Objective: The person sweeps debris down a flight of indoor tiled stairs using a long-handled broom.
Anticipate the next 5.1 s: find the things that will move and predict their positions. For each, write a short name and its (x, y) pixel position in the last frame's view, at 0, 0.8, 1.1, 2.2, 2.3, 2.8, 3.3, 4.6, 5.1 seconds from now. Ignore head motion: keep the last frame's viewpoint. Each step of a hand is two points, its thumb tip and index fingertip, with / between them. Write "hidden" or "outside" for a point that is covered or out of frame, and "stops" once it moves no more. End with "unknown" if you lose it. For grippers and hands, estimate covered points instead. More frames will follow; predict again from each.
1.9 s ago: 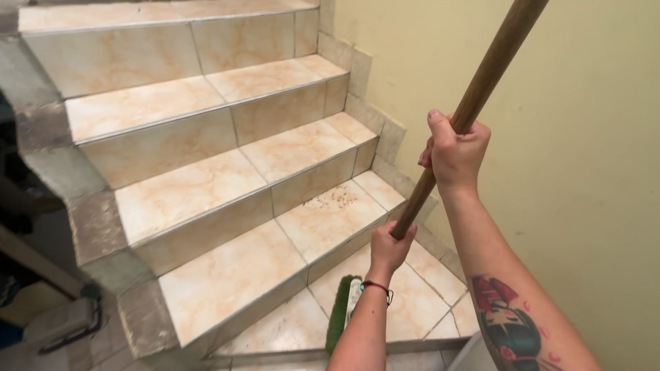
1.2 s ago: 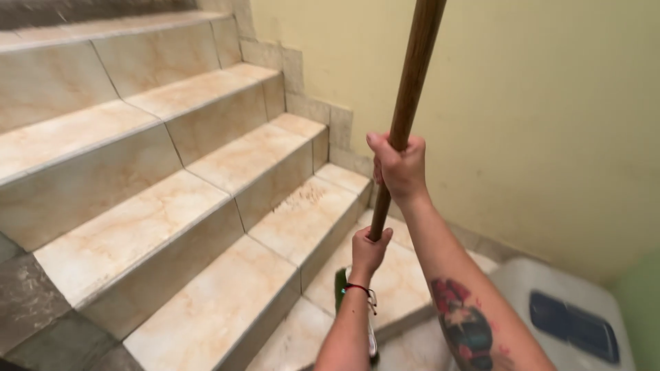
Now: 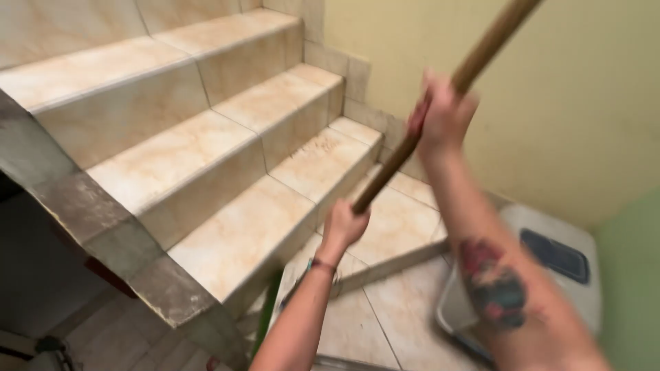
wooden-handled broom with green bristles: (387, 172) (414, 168) (405, 162) (473, 209) (480, 213) (423, 206) (450, 192) (482, 196) (452, 210)
left hand: (369, 210)/(362, 214) (388, 203)/(380, 209) (392, 187)/(386, 190) (473, 245)/(462, 252) (477, 242)/(464, 252) (440, 225)/(434, 230) (463, 212)/(452, 218) (458, 232)/(447, 244) (438, 247)/(428, 255)
right hand: (430, 81)/(431, 108) (464, 73)/(464, 94) (448, 79)/(446, 98) (479, 139)/(486, 159) (483, 128)/(488, 152) (411, 130)/(422, 156) (457, 95)/(464, 129) (561, 70)/(555, 105) (476, 119)/(479, 139)

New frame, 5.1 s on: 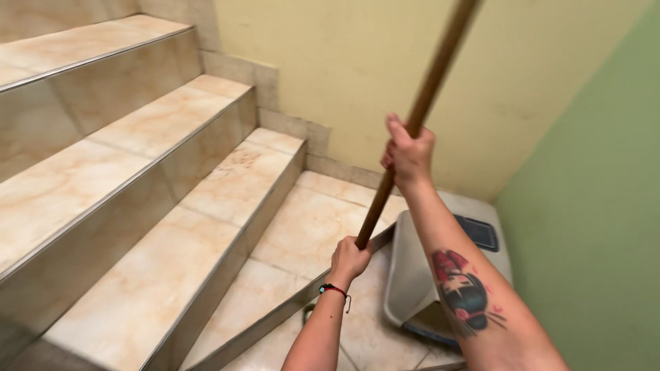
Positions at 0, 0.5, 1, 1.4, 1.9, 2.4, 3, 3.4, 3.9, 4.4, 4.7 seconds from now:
wooden-handled broom with green bristles: (378, 203) (395, 197) (410, 207) (384, 231) (389, 246) (357, 286) (372, 351) (372, 343) outside (384, 302) (329, 303)
left hand: (372, 239)/(365, 249) (394, 228)/(384, 237) (398, 231)/(389, 237) (382, 256)/(375, 268) (385, 270)/(372, 281) (369, 292)/(359, 297) (378, 333)/(365, 336) (352, 333)/(347, 329) outside outside/(427, 362) (402, 360)/(397, 361)
right hand: (385, 112)/(390, 131) (416, 95)/(423, 113) (467, 83)/(464, 105) (397, 147)/(398, 173) (418, 155)/(419, 181) (354, 233)/(355, 256) (370, 345)/outside (443, 315)/(437, 345) outside (356, 337)/(371, 351) (302, 358)/(328, 362)

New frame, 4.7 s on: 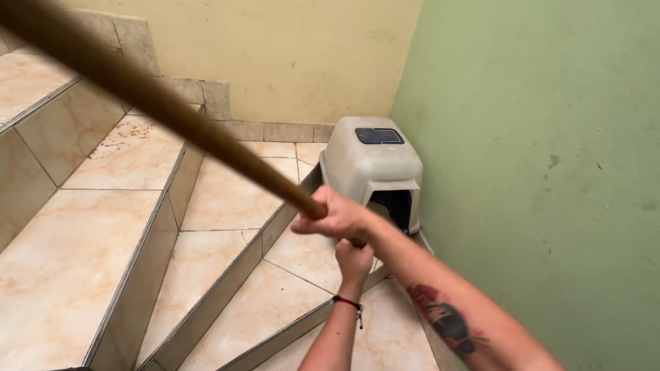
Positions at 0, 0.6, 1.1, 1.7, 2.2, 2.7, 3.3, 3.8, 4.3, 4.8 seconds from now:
wooden-handled broom with green bristles: (299, 199) (283, 209) (243, 220) (162, 280) (156, 273) (248, 240) (307, 202) (326, 162) (329, 164) (306, 194)
left hand: (373, 233)/(369, 238) (348, 236)/(344, 233) (322, 245)/(314, 230) (276, 249)/(271, 246) (264, 250)/(252, 236) (290, 238)/(286, 254) (319, 221)/(312, 234) (327, 205)/(315, 218) (316, 207)/(306, 221) (293, 237)/(285, 248)
right hand: (298, 228)/(321, 223) (269, 254)/(301, 236) (224, 271)/(254, 259) (148, 312)/(181, 293) (150, 316)/(181, 297) (149, 259)/(203, 237) (282, 108)/(314, 128) (330, 33)/(351, 67) (361, 15)/(366, 53) (327, 76)/(340, 108)

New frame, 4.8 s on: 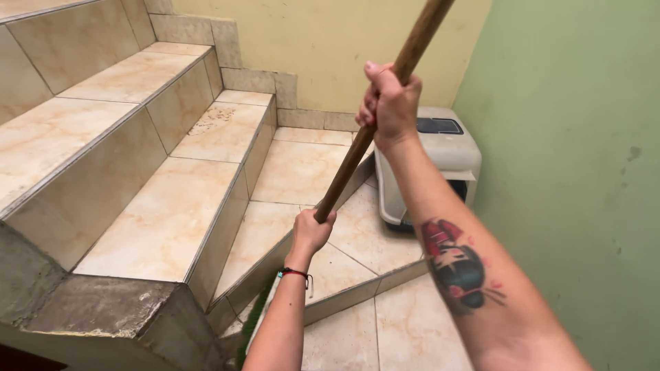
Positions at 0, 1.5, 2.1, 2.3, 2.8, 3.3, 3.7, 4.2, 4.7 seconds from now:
wooden-handled broom with green bristles: (349, 168) (417, 188) (404, 225) (444, 211) (485, 228) (448, 237) (506, 224) (517, 264) (452, 326)
left hand: (336, 210)/(329, 220) (376, 230)/(371, 231) (360, 260)/(357, 268) (404, 254)/(399, 259) (483, 262)/(471, 270) (441, 275)/(433, 277) (480, 263)/(470, 269) (465, 295)/(457, 297) (394, 348)/(390, 350)
right hand: (369, 56)/(380, 85) (501, 65)/(500, 92) (479, 120)/(484, 149) (518, 89)/(527, 119) (478, 125)/(490, 154) (458, 169)/(455, 179) (557, 121)/(564, 142) (644, 150)/(634, 189) (542, 262)/(542, 287)

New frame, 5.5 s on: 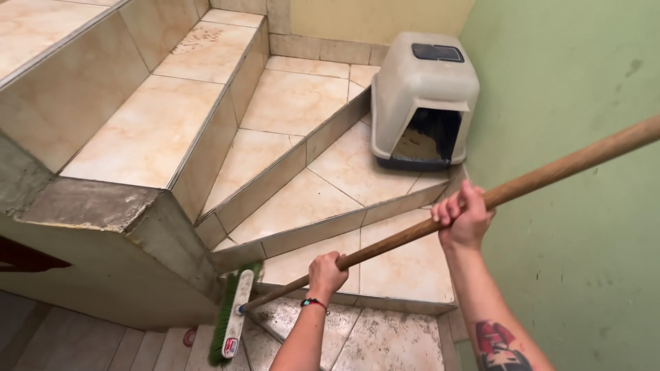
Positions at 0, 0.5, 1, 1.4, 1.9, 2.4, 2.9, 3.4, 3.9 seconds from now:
wooden-handled broom with green bristles: (397, 240) (448, 189) (457, 186) (461, 195) (451, 249) (426, 276) (428, 317) (398, 251) (408, 265)
left hand: (346, 257)/(341, 263) (391, 226)/(389, 229) (426, 227)/(419, 235) (430, 240)/(419, 246) (426, 273)/(420, 275) (411, 291)/(402, 293) (450, 342)/(439, 343) (421, 344)/(428, 334) (424, 345)/(427, 327)
right hand: (470, 180)/(467, 201) (555, 73)/(552, 108) (501, 85)/(505, 111) (519, 94)/(521, 122) (516, 172)/(511, 208) (449, 225)/(454, 258) (414, 270)/(417, 283) (344, 256)/(352, 273) (338, 264)/(348, 285)

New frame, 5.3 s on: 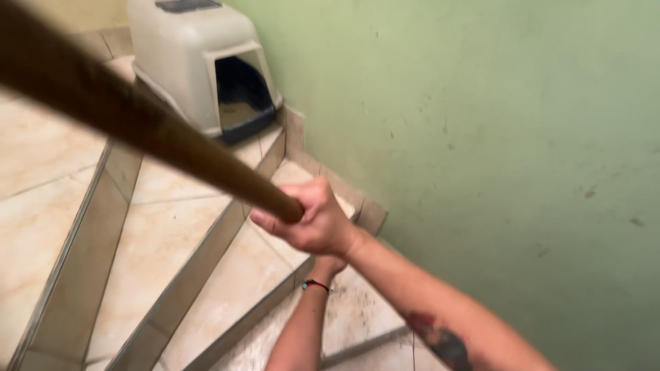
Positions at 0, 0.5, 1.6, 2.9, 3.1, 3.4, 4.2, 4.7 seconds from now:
wooden-handled broom with green bristles: (284, 206) (349, 187) (391, 209) (364, 257) (354, 256) (388, 213) (338, 225) (385, 227)
left hand: (358, 235)/(353, 217) (379, 230)/(374, 221) (395, 237)/(382, 249) (366, 263)/(361, 278) (338, 279)/(337, 291) (356, 263)/(348, 274) (323, 264)/(320, 280) (345, 280)/(344, 281)
right hand: (262, 212)/(289, 214) (325, 180)/(340, 192) (377, 124)/(396, 163) (346, 165)/(369, 198) (371, 149)/(392, 185) (457, 40)/(470, 95) (355, 54)/(370, 107) (461, 91)/(463, 106)

